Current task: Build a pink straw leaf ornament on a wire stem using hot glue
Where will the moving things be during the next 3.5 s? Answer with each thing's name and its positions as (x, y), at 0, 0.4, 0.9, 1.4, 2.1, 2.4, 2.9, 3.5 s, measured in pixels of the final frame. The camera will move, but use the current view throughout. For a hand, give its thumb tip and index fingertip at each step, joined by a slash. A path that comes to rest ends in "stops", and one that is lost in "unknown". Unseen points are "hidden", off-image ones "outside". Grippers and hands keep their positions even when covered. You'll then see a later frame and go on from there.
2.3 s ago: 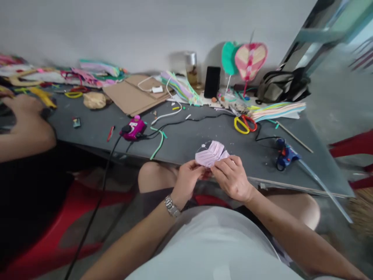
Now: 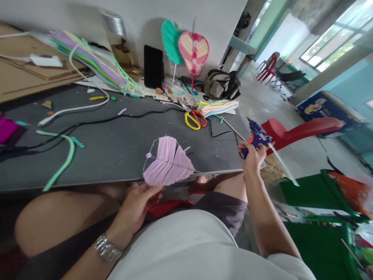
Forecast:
blue hot glue gun: (257, 137) (204, 163) (192, 169) (189, 165) (192, 173) stops
left hand: (167, 186)/(162, 186) (166, 184)/(161, 187) (165, 184)/(163, 186) stops
right hand: (245, 140)/(249, 143) (198, 175)/(201, 181) (187, 181)/(195, 188) (186, 176)/(183, 182) (184, 184)/(194, 192) (185, 185)/(187, 190) stops

